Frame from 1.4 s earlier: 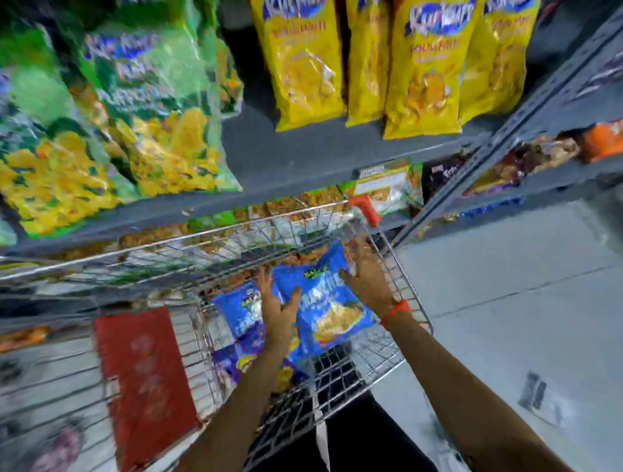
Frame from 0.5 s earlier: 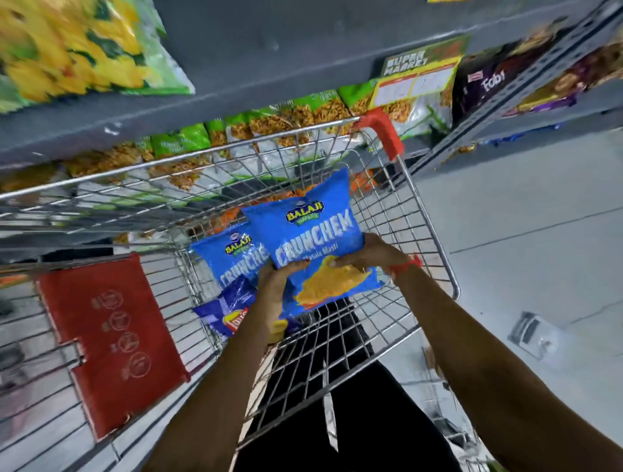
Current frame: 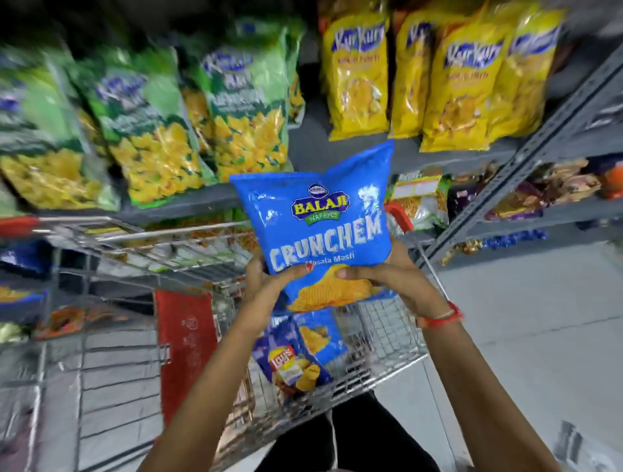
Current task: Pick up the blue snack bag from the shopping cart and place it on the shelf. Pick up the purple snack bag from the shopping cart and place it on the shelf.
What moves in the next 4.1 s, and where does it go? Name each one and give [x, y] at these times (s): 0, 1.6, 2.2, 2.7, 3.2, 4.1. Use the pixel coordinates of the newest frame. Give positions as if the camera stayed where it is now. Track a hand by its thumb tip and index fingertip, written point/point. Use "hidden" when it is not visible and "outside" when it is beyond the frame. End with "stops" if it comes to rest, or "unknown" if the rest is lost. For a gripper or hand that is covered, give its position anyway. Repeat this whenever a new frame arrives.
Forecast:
blue Balaji Crunchem snack bag: [319, 232] outside stops
purple Lay's snack bag: [289, 360] [289, 360] [289, 360] [281, 355] [274, 349] [45, 155]
right hand: [343, 278]/[343, 242] outside [333, 274]/[339, 259] unknown

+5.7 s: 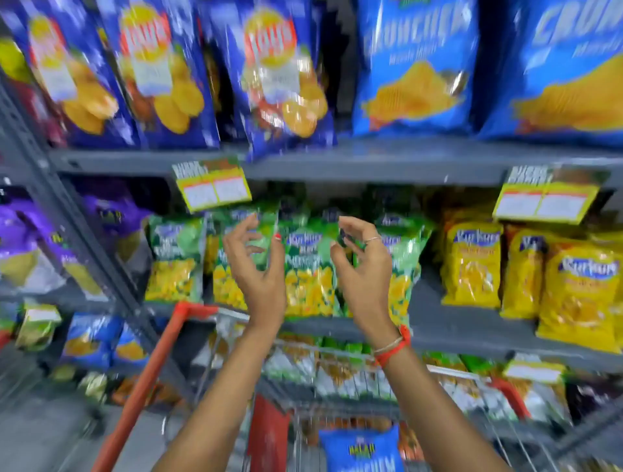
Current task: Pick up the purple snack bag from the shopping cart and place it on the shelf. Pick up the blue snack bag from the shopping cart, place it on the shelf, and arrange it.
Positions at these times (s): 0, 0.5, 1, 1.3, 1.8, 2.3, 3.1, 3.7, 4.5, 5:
purple Lay's snack bag: [275, 70] [275, 70] [275, 70] [275, 70] [275, 70] [275, 70] [275, 70] [275, 70] [258, 64] [256, 70]
blue Balaji Crunchem snack bag: [362, 453] [362, 453] outside outside [351, 388] [369, 176] [435, 42] [447, 60] stops
left hand: [272, 234]/[255, 215] [350, 448]/[330, 444] outside outside [343, 437]/[331, 404] [350, 230]/[316, 177] [406, 68]/[355, 36] [239, 61]/[214, 38] [240, 120]/[227, 89] [236, 94]/[202, 54]
right hand: [333, 246]/[338, 222] [394, 434]/[385, 437] outside outside [378, 446]/[395, 408] [405, 234]/[438, 187] [452, 68]/[511, 43] [303, 87]/[322, 26] [285, 86]/[298, 56] [334, 64]/[353, 7]

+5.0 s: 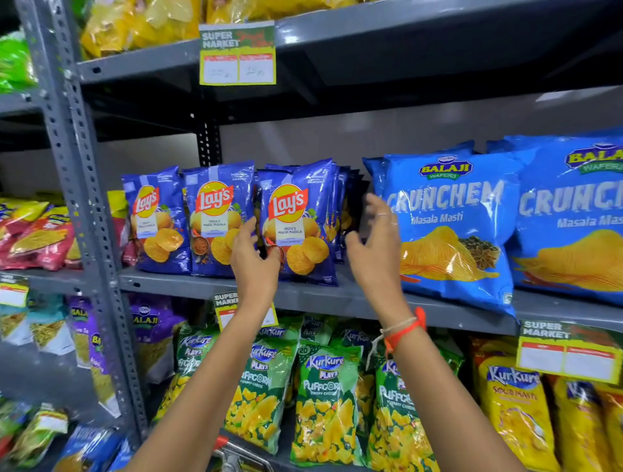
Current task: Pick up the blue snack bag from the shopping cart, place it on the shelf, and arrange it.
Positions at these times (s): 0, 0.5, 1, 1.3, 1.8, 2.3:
blue Balaji Crunchem snack bag: [572, 216] [572, 216] [572, 216] [572, 216] [572, 216] [589, 208]
blue Balaji Crunchem snack bag: [448, 230] [441, 224] [431, 209] stops
left hand: [275, 246]/[254, 219] [410, 250]/[392, 237] [407, 256]/[378, 227] [411, 253]/[369, 222] [599, 225]/[564, 184] [615, 245]/[522, 215]
right hand: [353, 232]/[367, 196] [453, 271]/[495, 247] [455, 259]/[481, 228] [462, 255]/[500, 218] outside outside

